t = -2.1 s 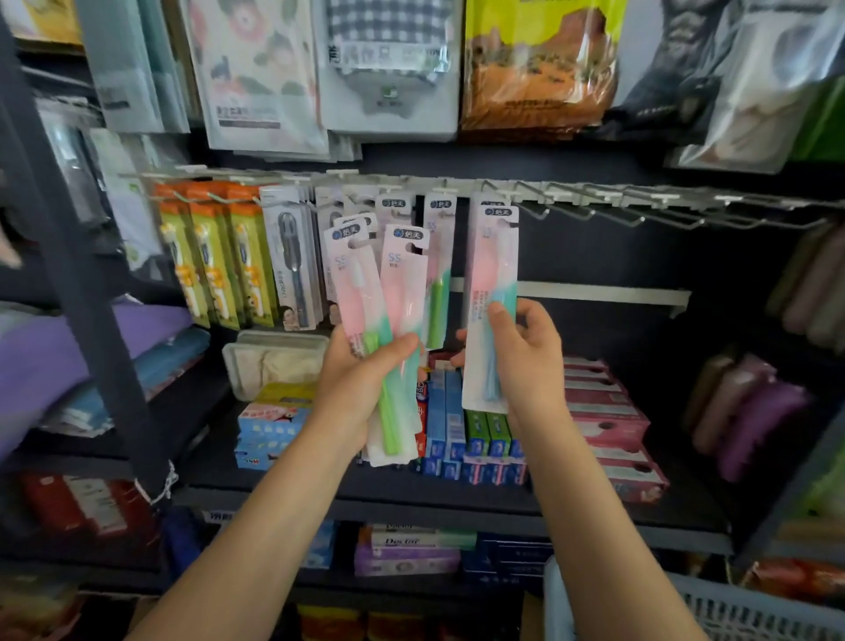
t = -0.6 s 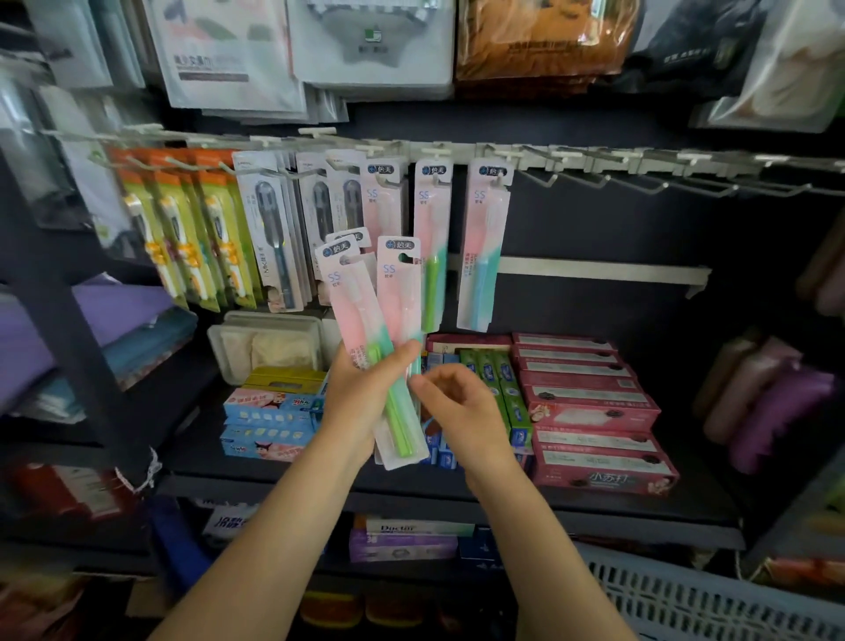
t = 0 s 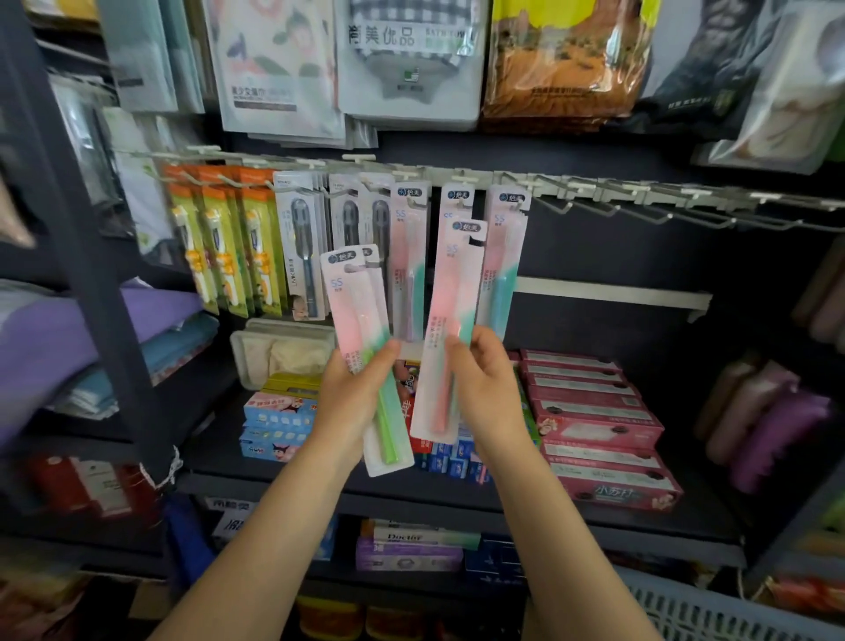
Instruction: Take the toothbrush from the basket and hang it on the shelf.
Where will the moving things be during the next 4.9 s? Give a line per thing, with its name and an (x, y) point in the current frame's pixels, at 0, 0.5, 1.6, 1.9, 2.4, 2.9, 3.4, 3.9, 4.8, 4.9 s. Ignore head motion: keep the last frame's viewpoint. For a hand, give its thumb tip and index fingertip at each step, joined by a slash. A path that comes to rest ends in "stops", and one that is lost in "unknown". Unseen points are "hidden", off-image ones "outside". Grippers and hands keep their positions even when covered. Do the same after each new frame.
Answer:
pink toothbrush in pink-teal pack: (449, 330) (454, 287) (449, 269) (454, 268) (453, 259) hidden hidden hidden hidden hidden
green toothbrush in pink-teal pack: (376, 284) (370, 276) (374, 303) (381, 309) (428, 351) (457, 287) (453, 286) (452, 272) (450, 260) (450, 260)
green toothbrush in pink-teal pack: (368, 359) (355, 351) (366, 366) (369, 362) (375, 375) (361, 352) (366, 361) (379, 343) (403, 279) (402, 282)
left hand: (394, 340)/(388, 336) (383, 331)/(381, 327) (392, 347)/(390, 349) (396, 347)/(393, 344) (404, 353)/(405, 351) (364, 313)/(394, 338) (370, 329)/(391, 346) (386, 332)/(394, 330) (391, 295)/(400, 301) (391, 307)/(399, 315)
right hand: (448, 336)/(441, 346) (457, 282)/(448, 296) (443, 334)/(437, 360) (442, 345)/(433, 378) (423, 381)/(411, 372) (457, 310)/(437, 331) (448, 322)/(435, 349) (435, 357)/(415, 397) (401, 307)/(391, 329) (399, 324)/(391, 344)

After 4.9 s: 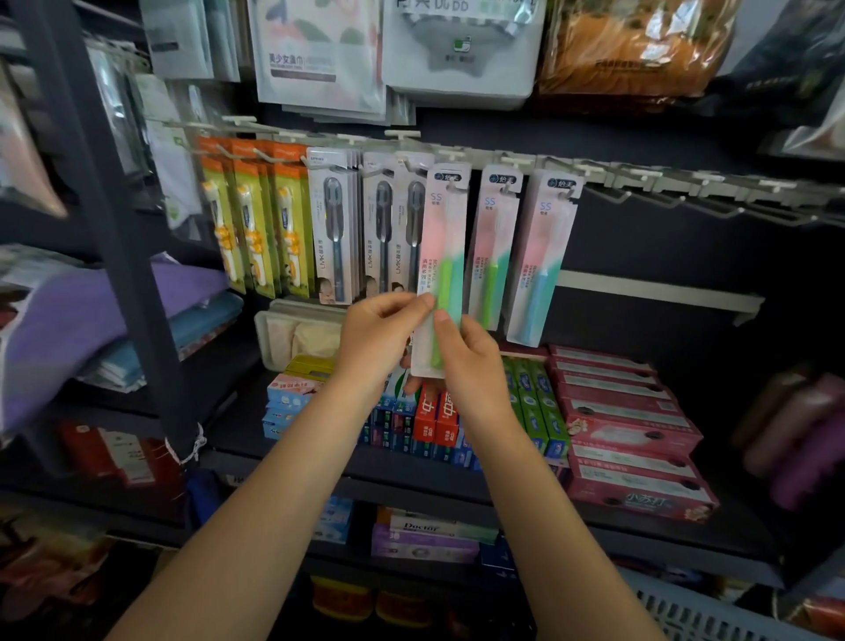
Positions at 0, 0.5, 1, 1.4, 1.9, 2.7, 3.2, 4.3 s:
green toothbrush in pink-teal pack: (441, 270) (445, 252) (447, 234) stops
green toothbrush in pink-teal pack: hidden hidden hidden outside outside outside outside (491, 390)
blue toothbrush in pink-teal pack: hidden hidden hidden outside outside outside outside (461, 398)
left hand: (428, 296)/(437, 305) (430, 321)/(428, 333) (422, 361)/(422, 361) (532, 637)/outside outside outside outside (424, 375)/(417, 362)
right hand: (436, 315)/(425, 335) (440, 333)/(425, 353) (442, 379)/(438, 404) outside outside outside outside (497, 412)/(489, 395)

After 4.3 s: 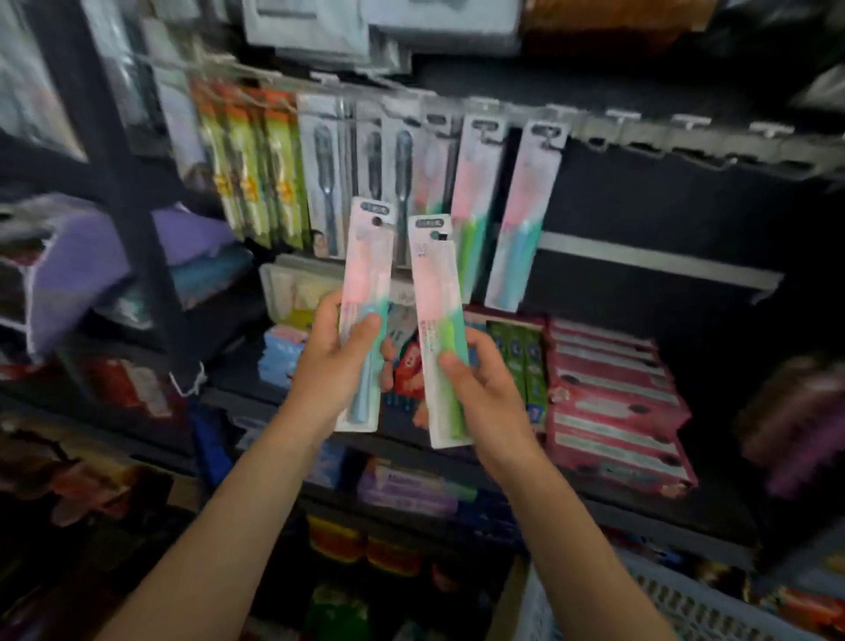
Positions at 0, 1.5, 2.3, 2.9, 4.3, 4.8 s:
green toothbrush in pink-teal pack: (440, 330) (424, 207) (414, 185) (414, 185) hidden hidden
blue toothbrush in pink-teal pack: (366, 315) (284, 232) (407, 202) (436, 202) hidden hidden
left hand: (377, 312)/(372, 300) (338, 249)/(348, 255) (435, 251)/(445, 249) (444, 262)/(442, 285) outside outside
right hand: (443, 352)/(441, 337) (407, 263)/(409, 285) (439, 262)/(433, 268) (450, 281)/(449, 312) outside outside

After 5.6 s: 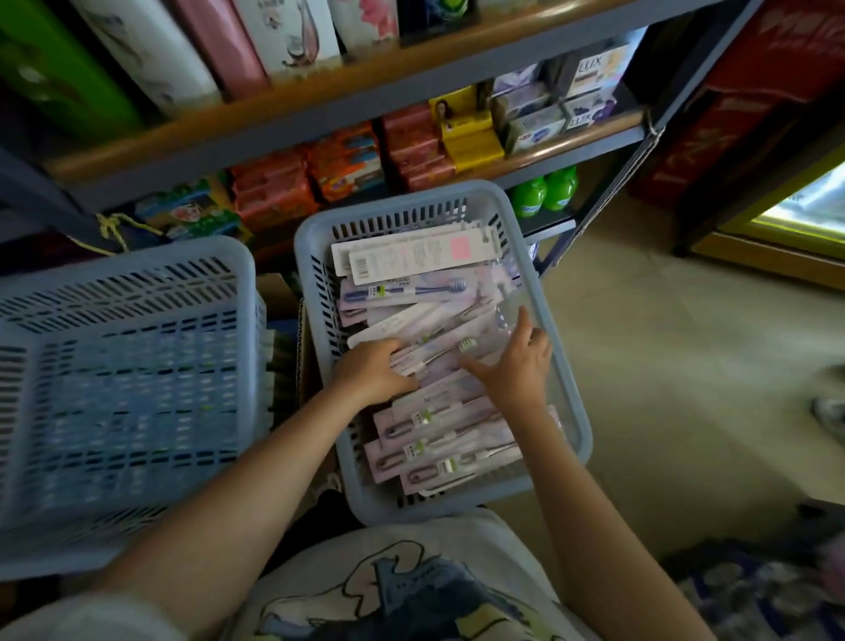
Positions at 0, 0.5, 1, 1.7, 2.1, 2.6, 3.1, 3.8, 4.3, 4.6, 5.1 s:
white-headed toothbrush in lilac pack: hidden hidden hidden hidden (471, 417) (456, 403) (371, 373) outside outside hidden hidden
purple-headed toothbrush in lilac pack: hidden hidden hidden (467, 371) (465, 376) (408, 334) (262, 278) outside outside hidden hidden
green-headed toothbrush in lilac pack: (442, 346) (434, 332) (454, 356) (462, 356) (463, 359) (421, 383) (307, 331) outside outside hidden hidden
white-headed toothbrush in lilac pack: hidden hidden hidden hidden hidden hidden (232, 172) outside hidden hidden hidden
left hand: (422, 380)/(407, 365) (430, 381)/(421, 357) (437, 395)/(429, 379) (458, 439)/(433, 367) (452, 434)/(428, 369) (412, 380)/(409, 362) (295, 338)/(310, 303) outside outside unknown
right hand: (458, 361)/(524, 313) (478, 366)/(509, 327) (472, 404)/(498, 334) (492, 385)/(509, 353) (500, 421)/(511, 377) (467, 381)/(471, 380) (379, 265)/(366, 270) outside outside unknown

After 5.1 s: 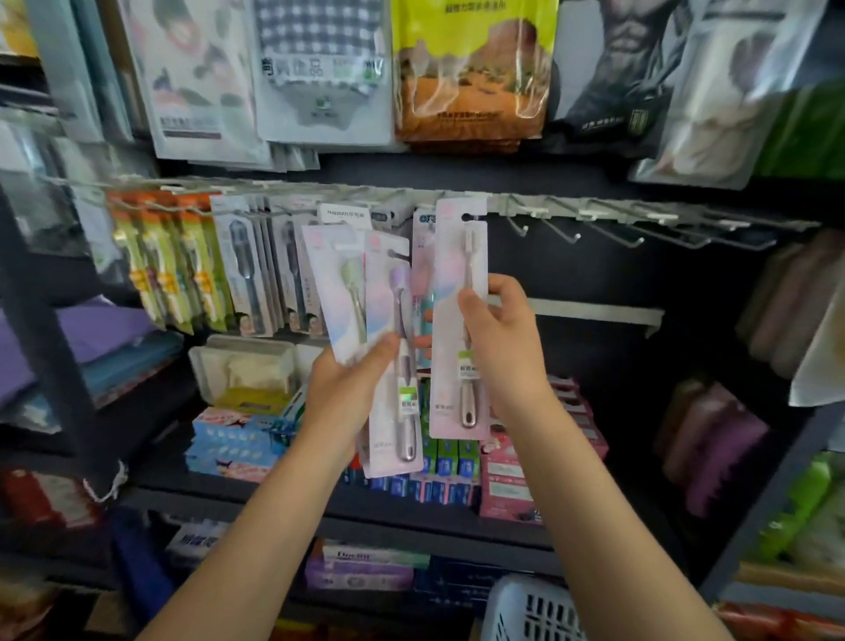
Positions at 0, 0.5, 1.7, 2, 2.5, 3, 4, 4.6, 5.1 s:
white-headed toothbrush in lilac pack: (461, 319) (462, 315) (476, 289) stops
purple-headed toothbrush in lilac pack: (392, 354) (384, 349) (445, 407) (528, 368) (534, 321) (533, 320) (503, 281) stops
green-headed toothbrush in lilac pack: (342, 324) (346, 319) (397, 366) (423, 390) (424, 384) (432, 405) (438, 393) (483, 339) (482, 324)
white-headed toothbrush in lilac pack: (346, 217) (343, 219) (401, 266) (427, 267) (429, 256) (436, 291) (406, 360) (397, 390) (387, 389)
left hand: (393, 334)/(391, 328) (394, 331)/(389, 325) (447, 379)/(438, 371) (443, 366)/(457, 388) (443, 359)/(458, 382) (454, 380)/(464, 389) (447, 388)/(435, 373) (400, 369)/(414, 378) (390, 368)/(405, 375)
right hand: (468, 295)/(462, 289) (461, 280)/(460, 280) (451, 406)/(447, 426) (517, 368)/(517, 371) (533, 304)/(522, 321) (518, 389)/(505, 404) (426, 443)/(446, 430) (482, 371)/(484, 368) (476, 353)/(479, 354)

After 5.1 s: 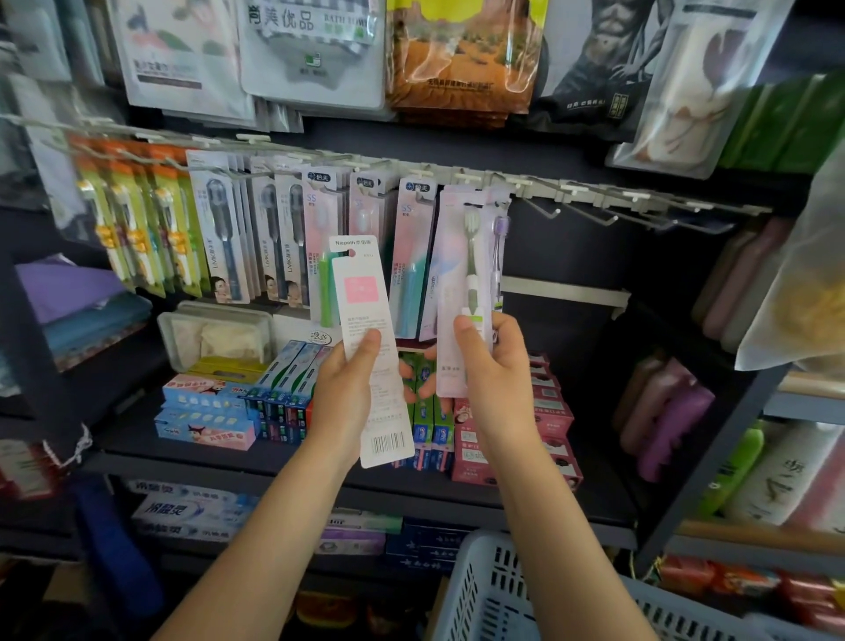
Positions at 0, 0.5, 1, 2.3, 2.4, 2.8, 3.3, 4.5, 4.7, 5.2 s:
green-headed toothbrush in lilac pack: (465, 292) (456, 285) (449, 267) (450, 254) (450, 254) (450, 254) (450, 254) (450, 254) (450, 254) hidden
white-headed toothbrush in lilac pack: (371, 350) (371, 344) (361, 354) (489, 313) (496, 308) (500, 300) (502, 304) (488, 268) (485, 262) hidden
left hand: (375, 330)/(390, 338) (375, 325)/(389, 334) (361, 336)/(376, 337) (476, 352)/(481, 345) (483, 345)/(485, 338) (486, 331)/(491, 320) (486, 337)/(491, 327) (467, 328)/(466, 348) (460, 364)/(459, 372) outside
right hand: (460, 316)/(462, 318) (449, 315)/(443, 328) (439, 325)/(431, 351) (494, 361)/(487, 350) (504, 356)/(496, 344) (511, 341)/(502, 331) (513, 345)/(504, 337) (487, 332)/(473, 349) (485, 357)/(477, 377) outside

